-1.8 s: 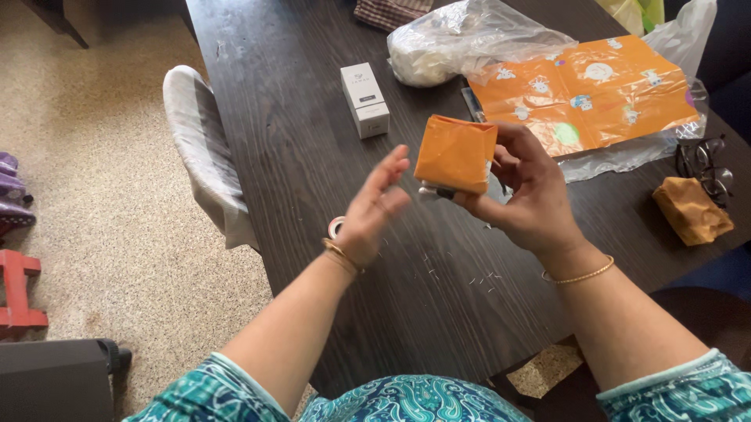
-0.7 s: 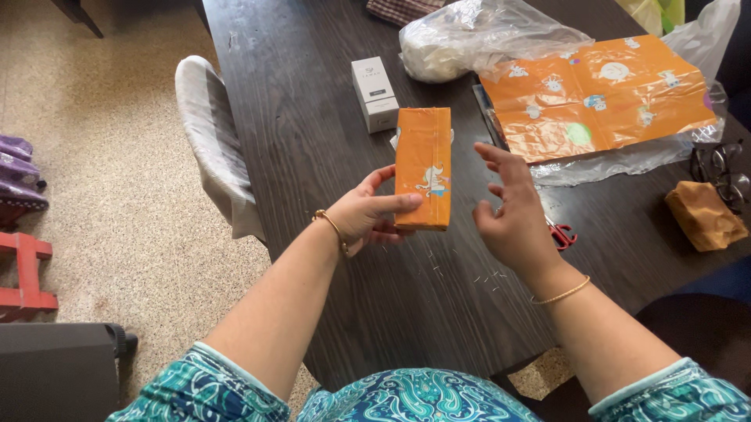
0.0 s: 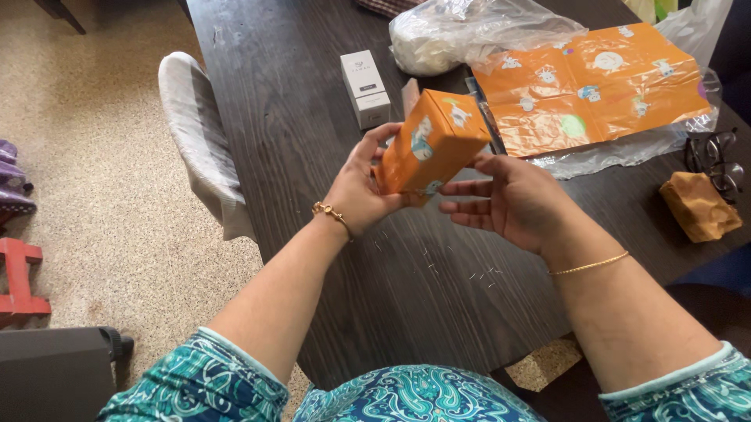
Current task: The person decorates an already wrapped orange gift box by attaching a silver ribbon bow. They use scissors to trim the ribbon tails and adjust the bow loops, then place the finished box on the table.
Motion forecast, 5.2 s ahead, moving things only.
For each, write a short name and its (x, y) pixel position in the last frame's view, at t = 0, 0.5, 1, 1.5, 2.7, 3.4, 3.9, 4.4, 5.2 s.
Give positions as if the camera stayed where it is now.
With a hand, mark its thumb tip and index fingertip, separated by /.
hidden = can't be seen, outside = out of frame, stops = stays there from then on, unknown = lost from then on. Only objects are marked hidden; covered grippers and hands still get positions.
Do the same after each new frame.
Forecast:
orange wrapped gift box with silver bow: (429, 147) (432, 174) (418, 140) (432, 128) (422, 109) (435, 110) (438, 111) (439, 111) (442, 117)
left hand: (420, 203)/(403, 125) (384, 188)/(412, 138) (372, 136)/(365, 125) (436, 159)/(413, 146) (422, 164)/(404, 145) (428, 172)/(412, 143) (435, 169)/(417, 146) (434, 168)/(419, 145) (435, 170)/(422, 151)
right hand: (484, 161)/(452, 164) (490, 139)/(438, 171) (463, 173)/(429, 160) (461, 175)/(448, 138) (461, 150)/(464, 149) (431, 111)/(436, 87) (450, 102)/(449, 88) (448, 106)/(443, 89) (464, 114)/(463, 93)

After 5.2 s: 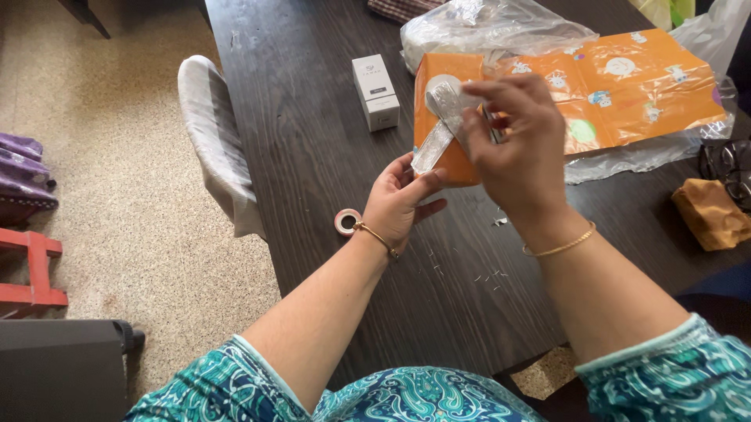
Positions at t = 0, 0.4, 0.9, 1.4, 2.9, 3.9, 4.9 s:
orange wrapped gift box with silver bow: (448, 120) (451, 118) (451, 116) (446, 110) (427, 201) (424, 201) (427, 170)
left hand: (440, 172)/(428, 153) (441, 173)/(430, 152) (441, 173)/(435, 151) (436, 161)/(434, 147) (371, 189)/(406, 209) (373, 171)/(415, 188) (364, 165)/(403, 175)
right hand: (469, 116)/(469, 95) (504, 92)/(508, 72) (498, 86)/(498, 73) (492, 118)/(460, 110) (468, 195)/(441, 205) (474, 171)/(426, 189) (488, 158)/(443, 163)

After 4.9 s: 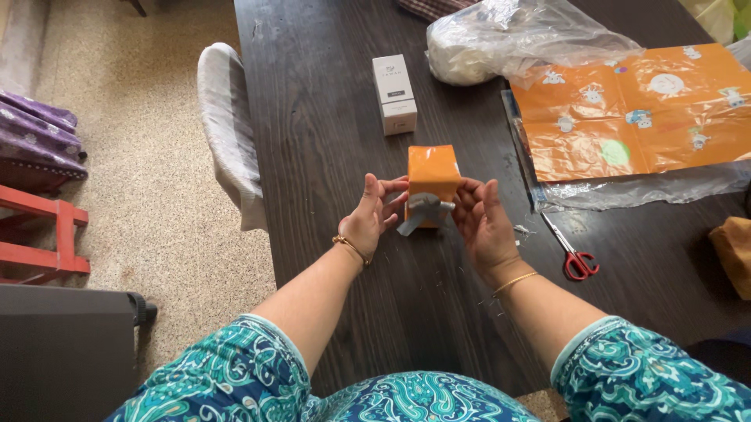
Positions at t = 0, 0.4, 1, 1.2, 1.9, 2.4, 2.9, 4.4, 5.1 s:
orange wrapped gift box with silver bow: (432, 185) (429, 190) (425, 193) (427, 193) (411, 187) (431, 210) (438, 212) (413, 215) (414, 216)
left hand: (364, 176)/(408, 186) (361, 179)/(400, 183) (402, 170)/(409, 151) (419, 187)/(410, 150) (398, 176)/(385, 150) (386, 183)/(385, 193) (380, 232)/(392, 183) (391, 218)/(401, 180) (397, 237)/(399, 199)
right hand: (498, 180)/(451, 178) (495, 181)/(453, 181) (449, 193)/(438, 171) (445, 206)/(433, 176) (442, 218)/(426, 177) (467, 219)/(451, 185) (487, 235)/(467, 184) (464, 217)/(455, 189) (436, 224)/(429, 195)

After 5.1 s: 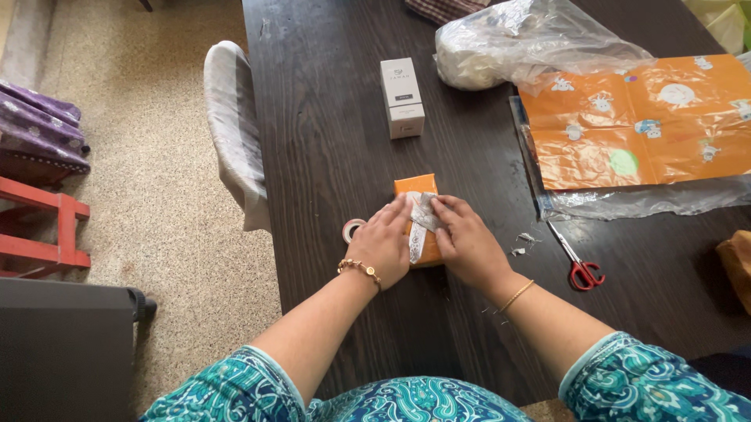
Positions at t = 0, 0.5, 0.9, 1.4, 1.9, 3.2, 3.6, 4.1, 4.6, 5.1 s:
orange wrapped gift box with silver bow: (420, 220) (421, 222) (421, 222) (421, 222) (421, 222) (417, 223) (426, 217) (456, 210) (484, 207) (489, 207)
left hand: (401, 241)/(405, 203) (364, 198)/(401, 213) (356, 196)/(388, 212) (386, 232)/(406, 237) (375, 226)/(403, 233) (366, 223)/(399, 234) (365, 222)/(402, 240) (367, 224)/(403, 244) (368, 227)/(402, 248) (374, 228)/(408, 249)
right hand: (442, 229)/(435, 199) (469, 206)/(444, 215) (483, 213)/(448, 219) (489, 238)/(458, 238) (487, 235)/(450, 239) (401, 242)/(458, 202) (413, 248)/(458, 211) (485, 220)/(456, 220) (512, 218)/(472, 212) (517, 219)/(474, 216)

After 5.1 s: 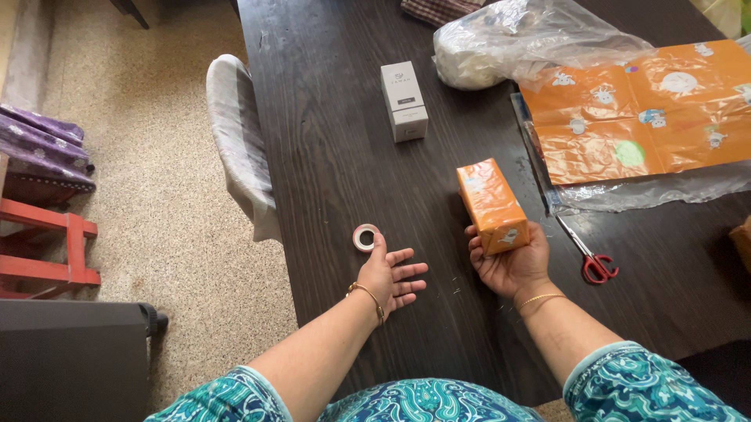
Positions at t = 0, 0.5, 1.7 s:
orange wrapped gift box with silver bow: (492, 207) (434, 215) (425, 233)
left hand: (378, 234)/(413, 253) (391, 216)/(411, 226) (366, 203)/(403, 226)
right hand: (520, 218)/(478, 218) (436, 232)/(482, 189) (481, 219)/(438, 246)

